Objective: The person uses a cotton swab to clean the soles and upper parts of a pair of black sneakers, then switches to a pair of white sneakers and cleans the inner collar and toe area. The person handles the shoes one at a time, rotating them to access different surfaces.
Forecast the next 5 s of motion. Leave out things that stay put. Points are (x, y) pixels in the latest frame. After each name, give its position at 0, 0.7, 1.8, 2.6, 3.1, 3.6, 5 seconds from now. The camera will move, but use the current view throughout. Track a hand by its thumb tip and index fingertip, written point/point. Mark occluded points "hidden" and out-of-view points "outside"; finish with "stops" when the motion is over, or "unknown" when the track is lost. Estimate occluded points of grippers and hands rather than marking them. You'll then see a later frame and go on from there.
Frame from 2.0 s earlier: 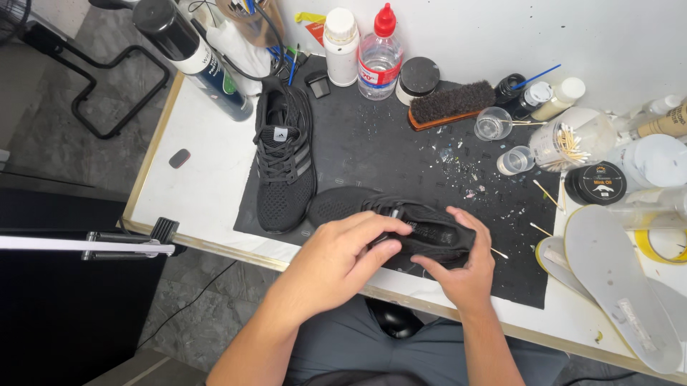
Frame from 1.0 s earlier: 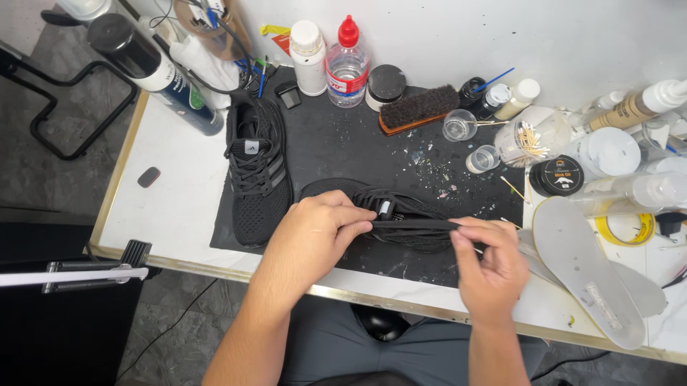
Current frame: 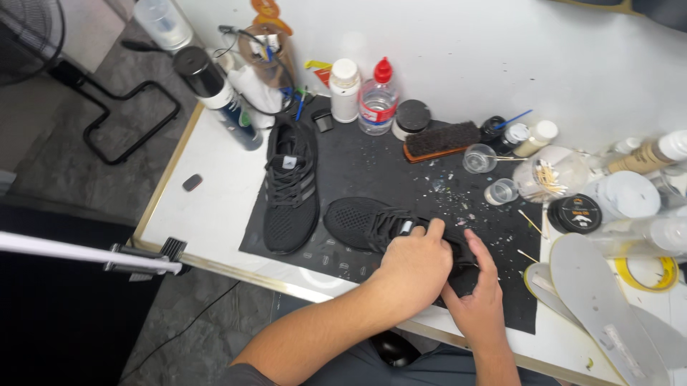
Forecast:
black knit sneaker: (389, 229) (388, 221) (327, 192) stops
black knit sneaker: (290, 184) (278, 199) (470, 244) (481, 226) (495, 297) (388, 343) (353, 311)
left hand: (430, 270)/(432, 253) (277, 195)/(252, 189) (436, 218)/(444, 216) (450, 218)/(437, 214) (438, 321)/(430, 297) (426, 310)/(427, 281) (324, 233)/(349, 255)
right hand: (436, 279)/(473, 241) (416, 256)/(463, 211) (511, 348)/(533, 276) (465, 302)/(536, 284) (516, 349)/(568, 292) (413, 328)/(413, 286) (546, 184)/(548, 179)

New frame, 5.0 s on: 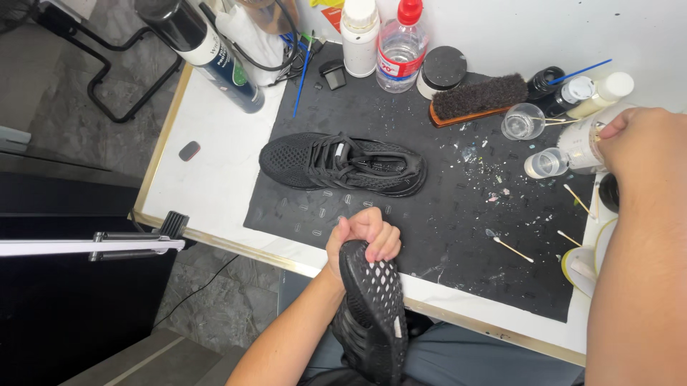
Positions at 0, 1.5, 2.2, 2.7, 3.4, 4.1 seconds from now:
black knit sneaker: (371, 311) (379, 316) (382, 319) (382, 318) (383, 317) (395, 351)
wooden cotton swab: hidden (566, 224) (593, 216) (577, 166) (566, 147) (575, 182)
left hand: (339, 216)/(368, 240) (359, 203)/(373, 236) (366, 204)/(382, 237) (371, 200)/(377, 233) (360, 198)/(382, 234) (404, 276)/(420, 271)
right hand: (606, 148)/(610, 142) (572, 226)/(577, 225) (601, 207)/(595, 191) (577, 162)/(582, 142) (570, 153)/(567, 141) (573, 184)/(586, 180)

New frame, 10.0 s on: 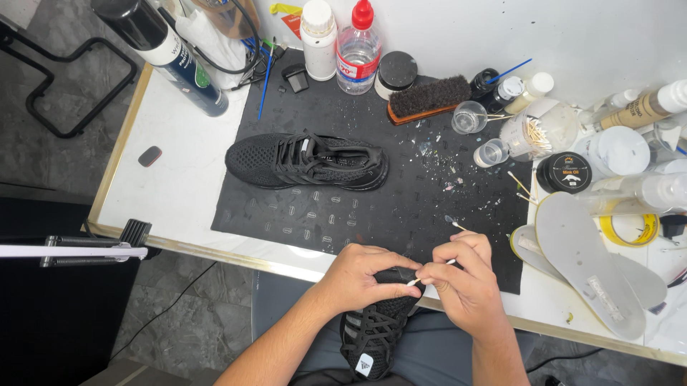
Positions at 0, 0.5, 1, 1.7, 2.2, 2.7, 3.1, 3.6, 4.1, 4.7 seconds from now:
wooden cotton swab: (427, 274) (427, 272) (428, 264) (475, 240) (525, 190) (502, 150) (493, 201) (440, 283) (433, 282) (434, 276)
wooden cotton swab: (460, 227) (460, 227) (460, 227) (478, 215) (503, 185) stops
right hand: (427, 273)/(425, 271) (425, 272)/(424, 270) (427, 264)/(428, 261) (476, 234)/(465, 239) (518, 186)/(520, 187) (496, 147)/(505, 148) (495, 201)/(493, 196) (432, 280)/(438, 269) (430, 279)/(435, 273) (428, 276)/(432, 271)

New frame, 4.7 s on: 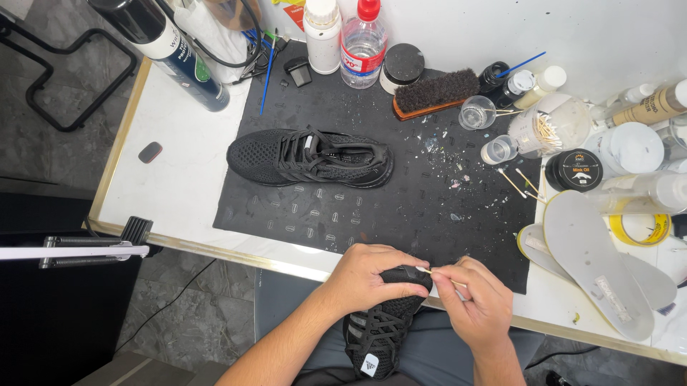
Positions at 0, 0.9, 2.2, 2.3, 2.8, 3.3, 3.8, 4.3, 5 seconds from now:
black knit sneaker: (383, 318) (384, 319) (389, 315) (393, 317) (347, 307) (375, 285) (386, 275) (339, 276) (356, 248)
wooden cotton swab: (441, 276) (444, 282) (470, 271) (475, 269) (456, 271) (456, 270) (456, 269) (470, 267) (448, 245)
left hand: (424, 296)/(425, 267) (422, 297)/(423, 268) (417, 290)/(405, 256) (422, 284)/(413, 262) (310, 193)/(345, 249) (339, 155)/(362, 216) (364, 256)/(349, 211) (346, 292)/(376, 198) (384, 242)/(364, 160)
right hand: (434, 276)/(439, 271) (436, 278)/(440, 273) (470, 267)/(467, 267) (477, 265)/(474, 265) (456, 274)/(444, 287) (402, 287)/(429, 275) (409, 272)/(433, 274) (464, 275)/(452, 279) (446, 255)/(452, 246)

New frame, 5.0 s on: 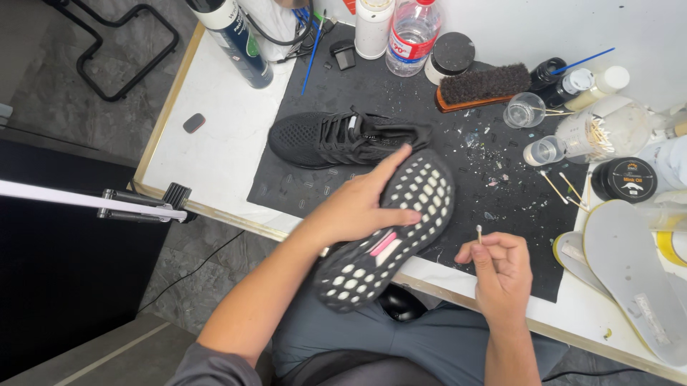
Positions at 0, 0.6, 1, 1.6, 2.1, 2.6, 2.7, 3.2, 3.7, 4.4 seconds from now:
black knit sneaker: (386, 228) (421, 213) (420, 219) (426, 209) stops
wooden cotton swab: (480, 238) (467, 250) (455, 257) (459, 262) (459, 272) (458, 277) (450, 274) (441, 275) (440, 276) (439, 281)
left hand: (416, 225)/(404, 142) (461, 189)/(445, 130) (463, 196)/(451, 129) (467, 198)/(478, 125) (465, 198)/(475, 126) stops
right hand: (477, 247)/(483, 239) (470, 258)/(472, 254) (458, 264)/(459, 257) (461, 262)/(461, 259) (452, 268)/(449, 269) (451, 275)/(453, 274) (447, 272)/(452, 270) (439, 273)/(444, 270) (438, 273)/(442, 271) (436, 278)/(440, 277)

